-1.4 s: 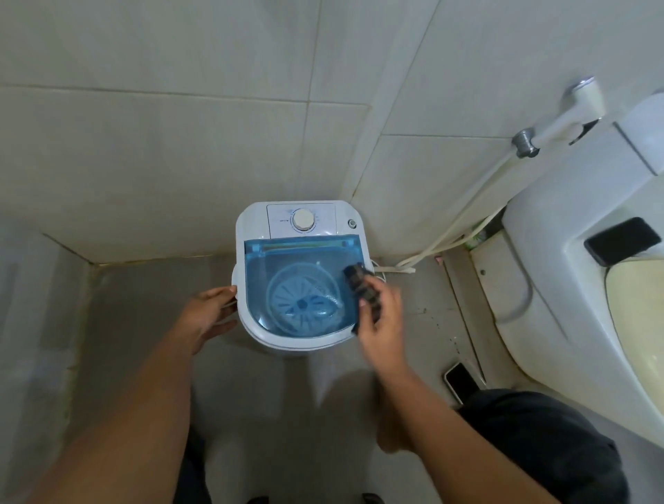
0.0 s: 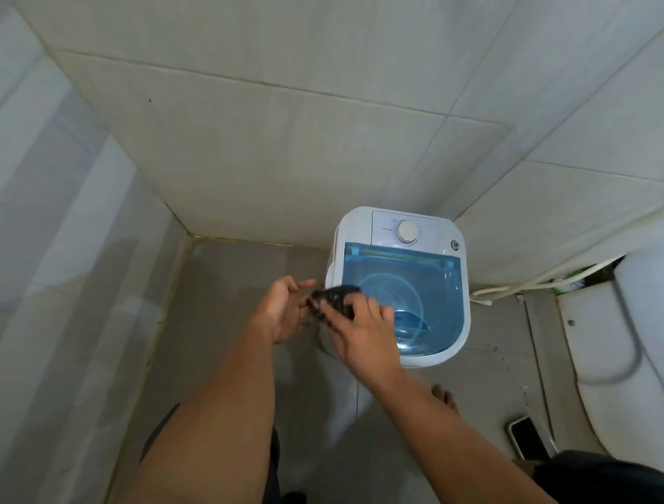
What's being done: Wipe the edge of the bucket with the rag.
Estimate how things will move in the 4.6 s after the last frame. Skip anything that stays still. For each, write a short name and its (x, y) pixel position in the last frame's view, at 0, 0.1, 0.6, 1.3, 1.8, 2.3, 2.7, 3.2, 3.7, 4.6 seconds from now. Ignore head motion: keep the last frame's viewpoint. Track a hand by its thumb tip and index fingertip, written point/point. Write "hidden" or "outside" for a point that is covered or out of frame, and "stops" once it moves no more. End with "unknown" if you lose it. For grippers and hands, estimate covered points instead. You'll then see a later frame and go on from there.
dark plaid rag: (334, 300) (339, 261) (332, 299) (327, 246) (320, 361) (330, 322) (371, 269) (353, 270) (325, 312) (347, 234)
left hand: (299, 291)/(319, 285) (299, 292)/(317, 285) (304, 299)/(325, 290) (281, 299)/(288, 291) (255, 292)/(261, 280) (314, 290)/(321, 288) (325, 288)/(331, 288) (328, 288)/(329, 287) (316, 298)/(333, 287) (305, 293)/(329, 287)
right hand: (331, 327)/(324, 301) (337, 280)/(334, 260) (339, 312)/(327, 284) (339, 254)/(329, 232) (339, 369)/(316, 356) (351, 339)/(333, 324) (389, 280)/(376, 266) (360, 254)/(360, 247) (348, 331)/(332, 305) (364, 256)/(349, 230)

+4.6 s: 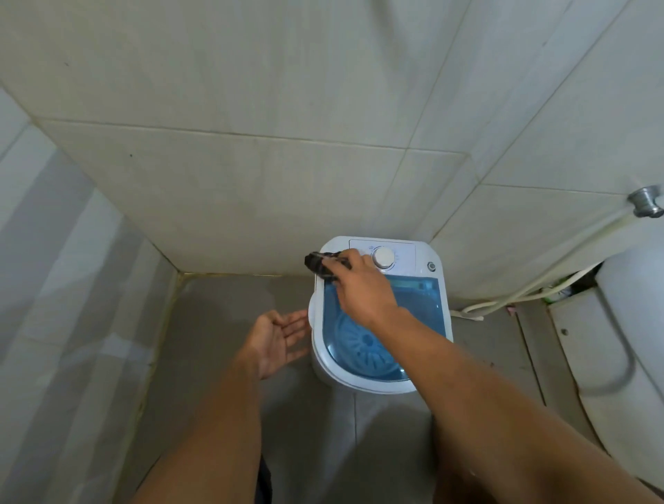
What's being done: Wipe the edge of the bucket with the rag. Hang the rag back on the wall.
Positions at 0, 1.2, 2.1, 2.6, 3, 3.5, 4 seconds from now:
dark plaid rag: (325, 264) (301, 335) (368, 290) (341, 352) (378, 375) (257, 397) hidden
left hand: (288, 324)/(312, 317) (264, 289)/(306, 313) (264, 289)/(301, 311) (294, 297)/(309, 312) (358, 319)/(358, 312) unknown
right hand: (342, 284)/(326, 260) (329, 374)/(312, 338) (387, 311)/(381, 284) (350, 367)/(341, 348) (370, 380)/(380, 329) unknown

